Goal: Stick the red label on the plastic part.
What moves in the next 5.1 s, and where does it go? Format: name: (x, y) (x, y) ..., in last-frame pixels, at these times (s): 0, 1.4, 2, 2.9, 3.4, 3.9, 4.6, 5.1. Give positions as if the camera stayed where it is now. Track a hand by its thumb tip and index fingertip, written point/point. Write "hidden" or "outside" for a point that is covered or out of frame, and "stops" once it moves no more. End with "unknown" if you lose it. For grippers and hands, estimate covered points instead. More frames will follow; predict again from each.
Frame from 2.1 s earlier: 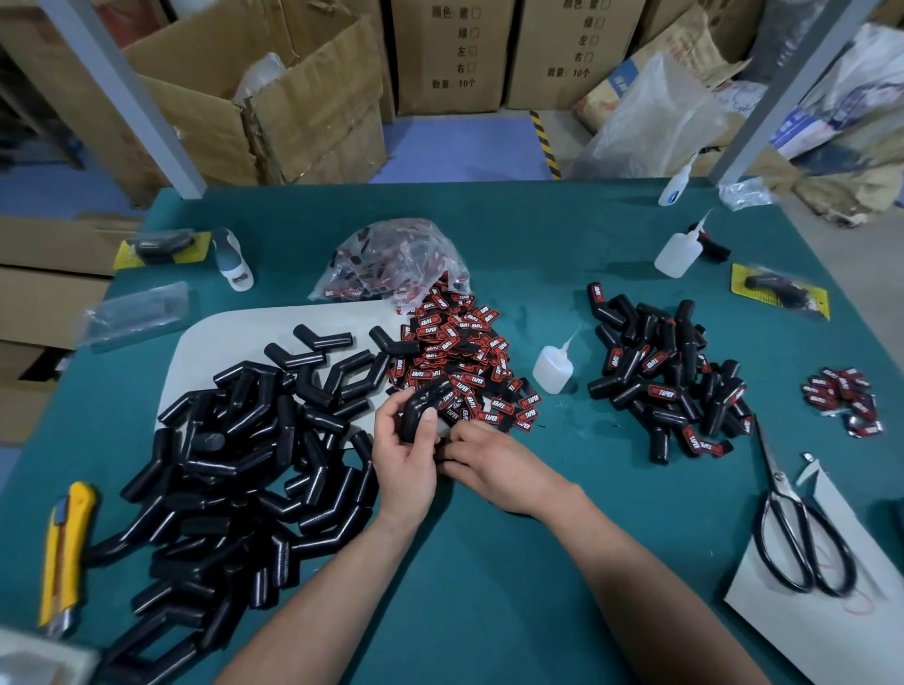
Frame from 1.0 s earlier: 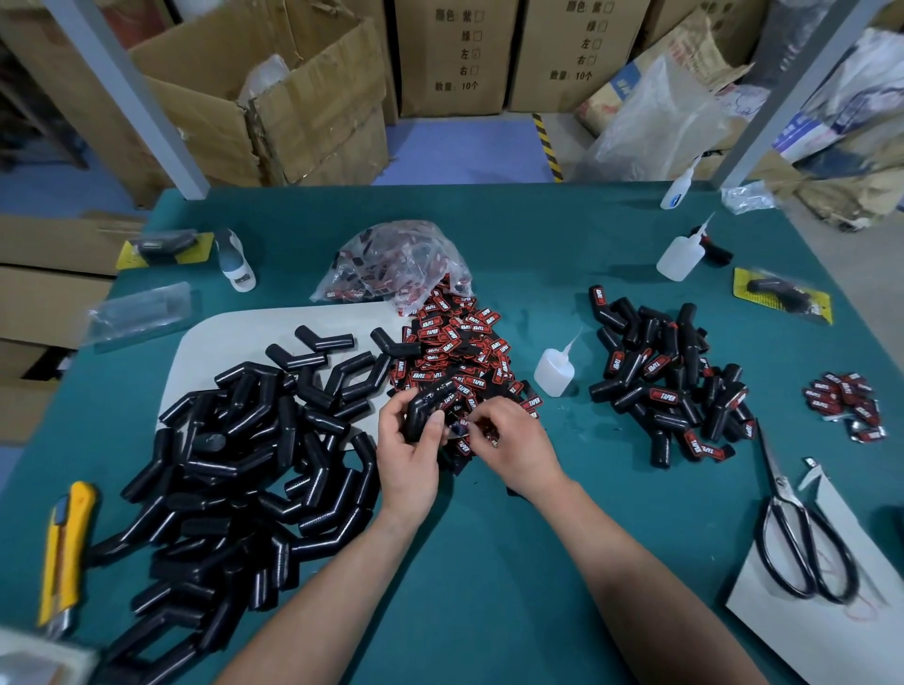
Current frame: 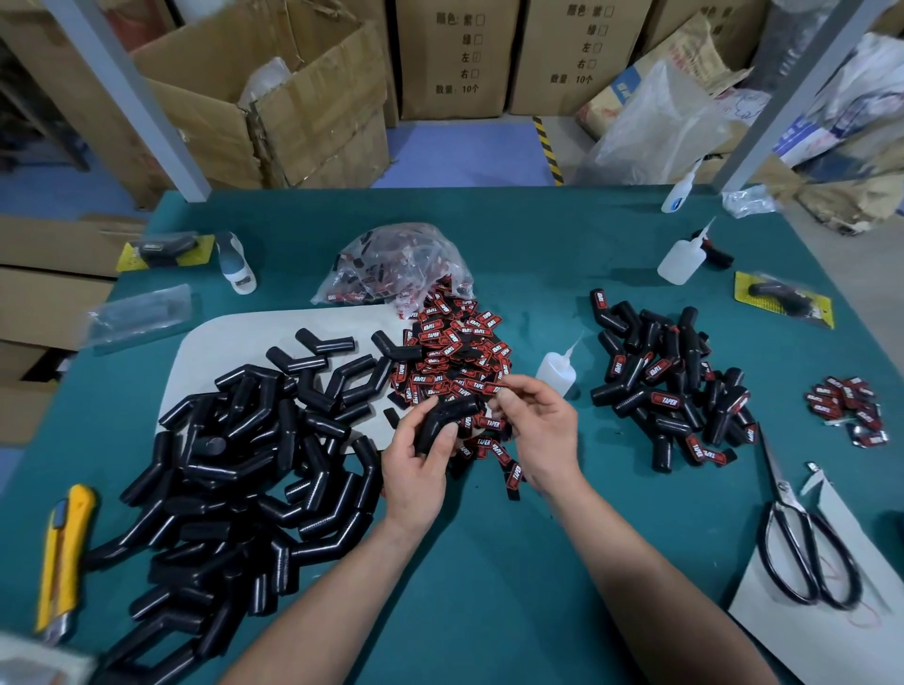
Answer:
small red label: (490, 388) hidden hidden hidden (491, 400) (496, 387) (468, 413) (469, 409)
right hand: (496, 392)/(500, 382) (470, 418)/(474, 397) (471, 423)/(474, 400) (471, 425)/(474, 399) (504, 395)/(493, 386) (504, 390)/(502, 381) (482, 410)/(478, 403) (485, 407)/(478, 403)

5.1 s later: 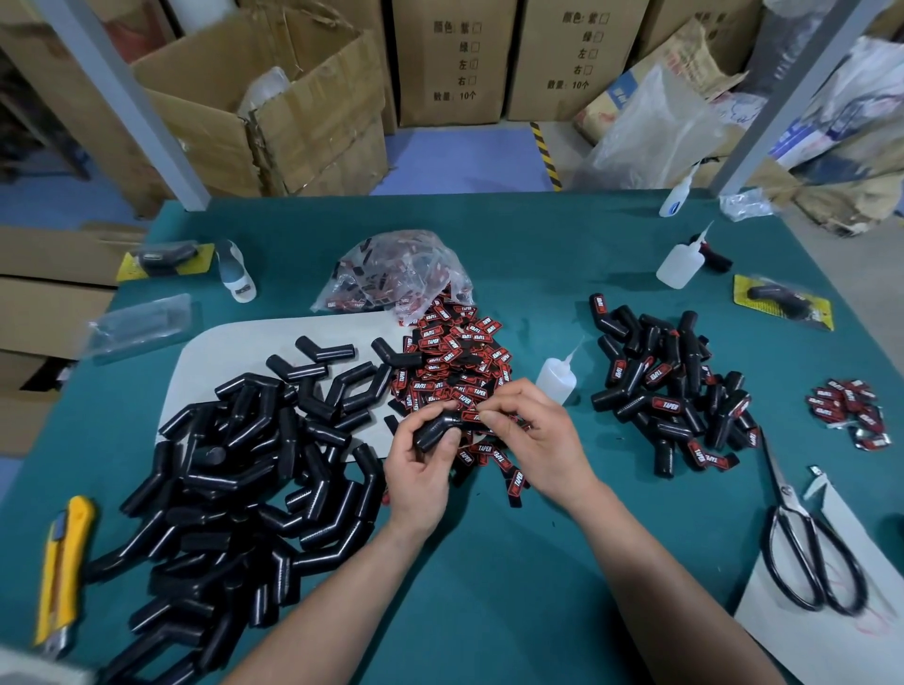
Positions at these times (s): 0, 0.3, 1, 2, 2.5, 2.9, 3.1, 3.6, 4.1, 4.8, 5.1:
left hand: (450, 422)/(439, 401) (452, 426)/(442, 404) (456, 430)/(445, 408) (442, 419)/(434, 403) (445, 424)/(434, 408) (455, 427)/(443, 406) (456, 428)/(445, 406) (453, 434)/(453, 407) (452, 432)/(455, 400) (456, 425)/(449, 409) (452, 426)/(443, 418)
right hand: (485, 414)/(478, 410) (479, 418)/(475, 411) (478, 420)/(476, 412) (492, 404)/(491, 417) (464, 428)/(472, 435) (469, 428)/(470, 432) (471, 428)/(473, 435) (465, 430)/(465, 429) (465, 435)/(471, 441) (467, 427)/(466, 433) (465, 431)/(463, 432)

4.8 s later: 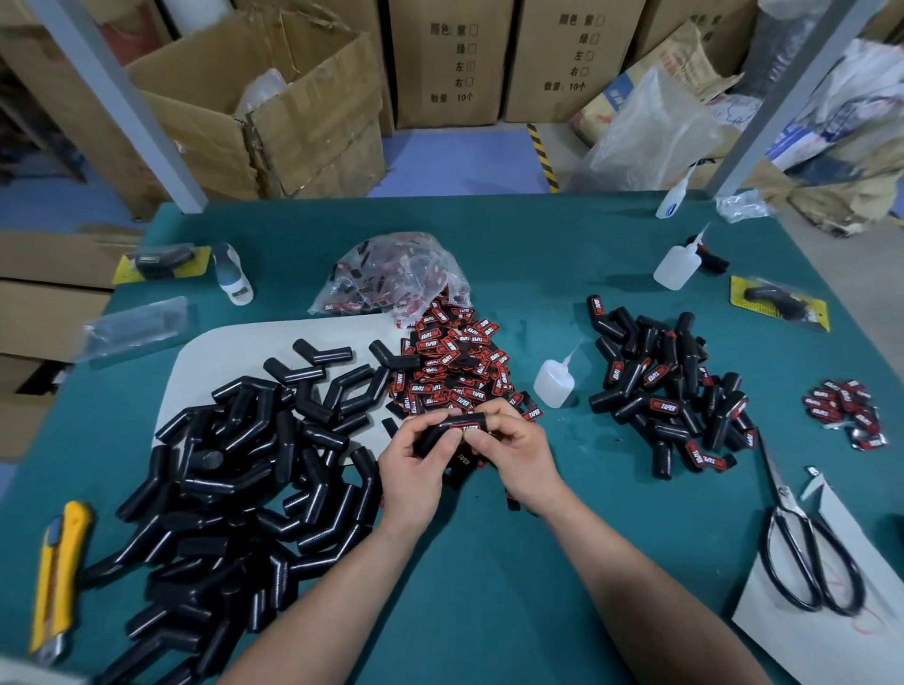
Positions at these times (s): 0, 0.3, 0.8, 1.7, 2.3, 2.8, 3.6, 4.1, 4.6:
small red label: (465, 424) (463, 426) hidden hidden hidden hidden hidden hidden (491, 429)
left hand: (454, 427)/(447, 411) (450, 429)/(441, 421) (454, 437)/(441, 427) (455, 431)/(462, 426) (459, 435)/(466, 428) (459, 434)/(461, 425) (456, 435)/(461, 424) (465, 437)/(445, 398) (470, 442)/(462, 400)

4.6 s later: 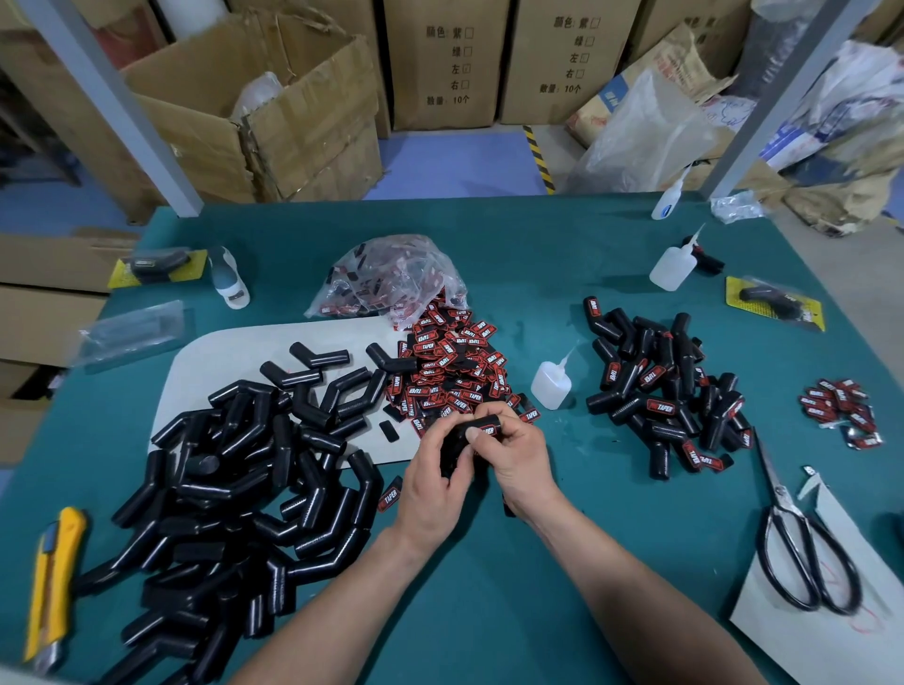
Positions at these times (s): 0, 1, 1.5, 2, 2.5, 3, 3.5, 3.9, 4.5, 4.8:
black angled plastic part: (462, 431) (452, 436) (443, 429) (447, 430) (458, 431) stops
small red label: (489, 431) (470, 436) (462, 427) (462, 435) (470, 432) stops
left hand: (468, 444)/(460, 403) (453, 434)/(452, 428) (439, 426)/(441, 420) (448, 430)/(447, 429) (458, 439)/(460, 428) (456, 437)/(456, 427) (455, 438)/(454, 429) (453, 436)/(454, 428) (459, 442)/(457, 430) (446, 437)/(454, 426)
right hand: (468, 433)/(464, 432) (456, 441)/(460, 446) (462, 437)/(459, 431) (471, 430)/(471, 451) (478, 427)/(480, 446) (468, 434)/(462, 436) (468, 433)/(457, 437) (475, 429)/(466, 446) (471, 431)/(472, 454) (466, 438)/(461, 444)

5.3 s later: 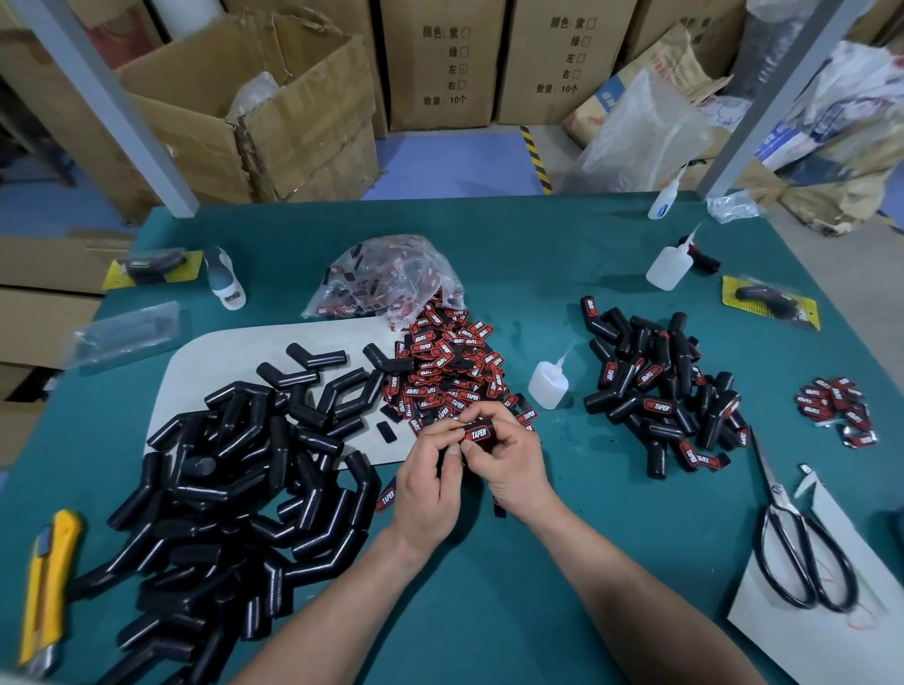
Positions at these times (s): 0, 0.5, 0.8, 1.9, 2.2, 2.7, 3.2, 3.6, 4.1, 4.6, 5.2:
black angled plastic part: (463, 435) (454, 435) (459, 437) (450, 428) (454, 434) (455, 434) (446, 432) (448, 435) (446, 433) (443, 434) (449, 438)
right hand: (463, 440)/(459, 440) (471, 434)/(457, 442) (463, 435)/(457, 439) (464, 425)/(465, 427) (474, 425)/(474, 444) (476, 423)/(471, 439) (471, 424)/(466, 430) (459, 436)/(456, 436) (468, 433)/(460, 450) (471, 428)/(463, 435) (474, 425)/(467, 436)

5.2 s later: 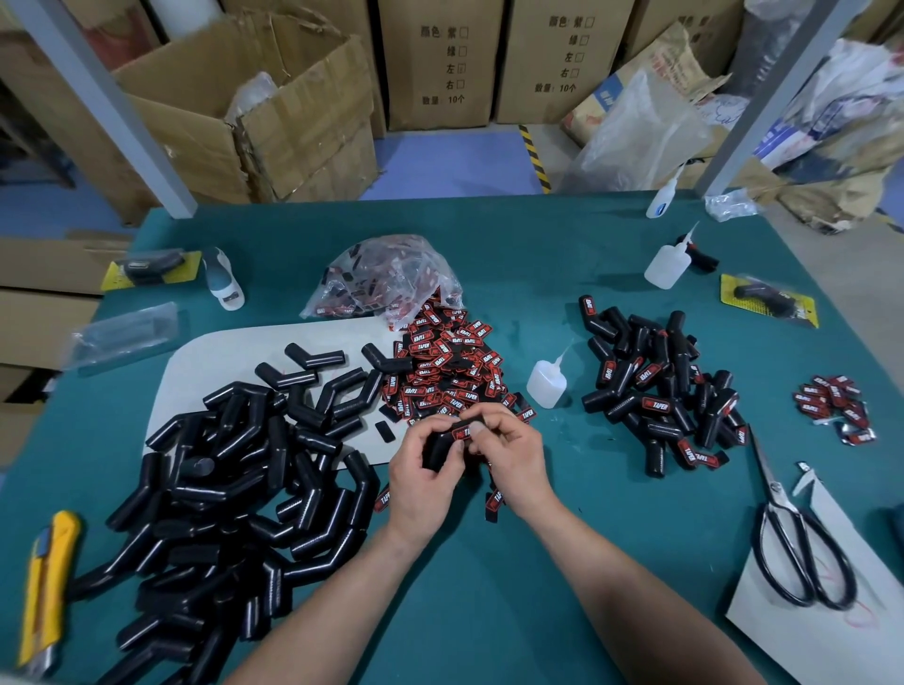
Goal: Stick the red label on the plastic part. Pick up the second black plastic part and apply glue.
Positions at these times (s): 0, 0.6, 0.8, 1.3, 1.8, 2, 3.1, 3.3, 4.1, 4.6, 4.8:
black angled plastic part: (448, 438) (451, 440) (455, 438) (456, 438) (442, 431) (440, 432) (469, 529) stops
small red label: (462, 432) (471, 432) (476, 428) (471, 431) (462, 422) (460, 423) (490, 523) stops
black angled plastic part: (384, 362) (384, 362) (384, 362) (384, 362) (384, 362) (384, 362) (381, 362) (412, 394) (447, 424) (442, 420) (439, 418)
white glue bottle with needle tip: (547, 383) (547, 383) (547, 383) (547, 383) (547, 383) (547, 383) (547, 383) (547, 383) (527, 391) (530, 390) (551, 380)
left hand: (458, 439)/(454, 422) (459, 442)/(457, 424) (463, 441)/(460, 421) (460, 441)/(462, 423) (447, 435)/(450, 420) (448, 434)/(449, 421) (422, 425)/(422, 414) (419, 434)/(413, 404) (450, 431)/(447, 412) (445, 429)/(436, 406) (443, 428)/(436, 404)
right hand: (473, 424)/(465, 435) (484, 423)/(465, 435) (462, 432)/(462, 434) (477, 425)/(471, 447) (474, 421)/(461, 436) (467, 425)/(464, 438) (401, 373)/(394, 360) (424, 401)/(421, 383) (520, 398)/(528, 380) (516, 398)/(532, 378) (543, 385)/(544, 373)

